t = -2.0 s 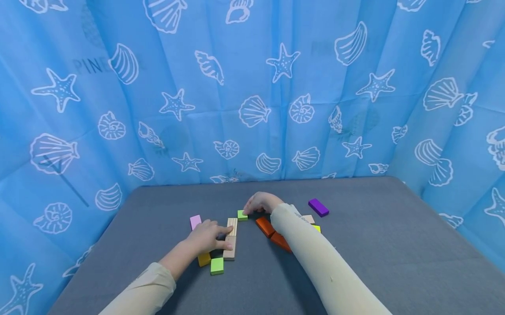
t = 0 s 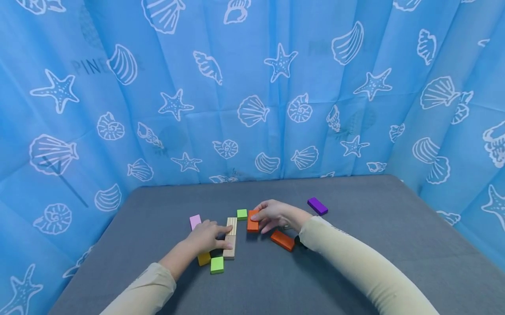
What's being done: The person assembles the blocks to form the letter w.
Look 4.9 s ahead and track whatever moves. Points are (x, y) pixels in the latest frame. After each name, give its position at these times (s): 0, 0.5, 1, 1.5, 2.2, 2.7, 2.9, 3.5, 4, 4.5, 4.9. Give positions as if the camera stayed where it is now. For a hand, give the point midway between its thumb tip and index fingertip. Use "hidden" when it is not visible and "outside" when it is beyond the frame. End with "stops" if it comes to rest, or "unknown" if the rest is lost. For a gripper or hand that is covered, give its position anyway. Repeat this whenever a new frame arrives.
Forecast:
orange rectangular block: (282, 241) (282, 241) (282, 241) (282, 241) (282, 241) (282, 241) (282, 241) (282, 241) (283, 240) (272, 238) (266, 245)
right hand: (257, 217) (257, 219) (257, 223) (257, 222) (258, 220) (258, 219) (261, 217) (285, 232) (287, 239) (276, 239) (270, 245)

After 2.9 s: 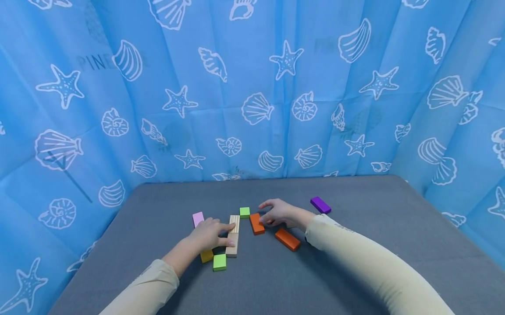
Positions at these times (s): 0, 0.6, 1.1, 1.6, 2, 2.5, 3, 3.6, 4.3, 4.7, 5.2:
orange rectangular block: (288, 239) (288, 239) (286, 239) (276, 237) (269, 244) (266, 245) stops
small yellow square block: (317, 229) (317, 229) (317, 229) (317, 229) (317, 229) (317, 229) (317, 229) (317, 229) (317, 229) (317, 228) (297, 241)
left hand: (241, 236) (241, 236) (241, 236) (240, 236) (240, 236) (240, 236) (240, 236) (242, 236) (268, 229) stops
right hand: (264, 215) (288, 231) (290, 238) (279, 237) (272, 243) (273, 246) (271, 245) (276, 240) (320, 226) (322, 232) (302, 241)

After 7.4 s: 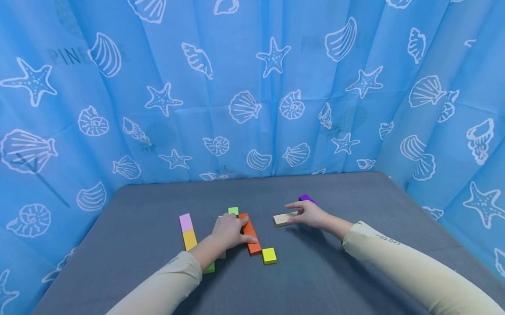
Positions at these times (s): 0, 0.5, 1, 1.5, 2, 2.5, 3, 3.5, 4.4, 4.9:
long plain wooden block: (287, 219) (288, 218) (283, 215) (282, 229) (280, 230) (279, 234) stops
right hand: (291, 215) (299, 219) (294, 208) (285, 218) (284, 225) (283, 229) (283, 228) (295, 210) (310, 202) (309, 200)

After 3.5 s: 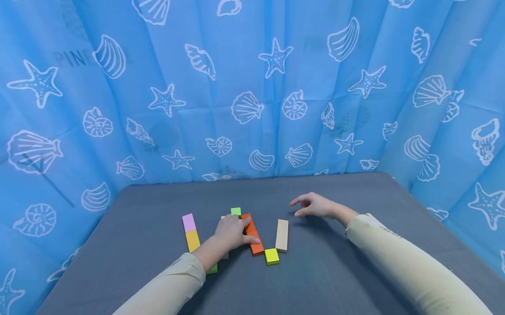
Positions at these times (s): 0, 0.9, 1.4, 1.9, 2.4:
purple rectangular block: (310, 201) (310, 201) (312, 205) (295, 202) (286, 206)
right hand: (298, 210) (313, 202) (312, 200) (299, 197) (291, 201)

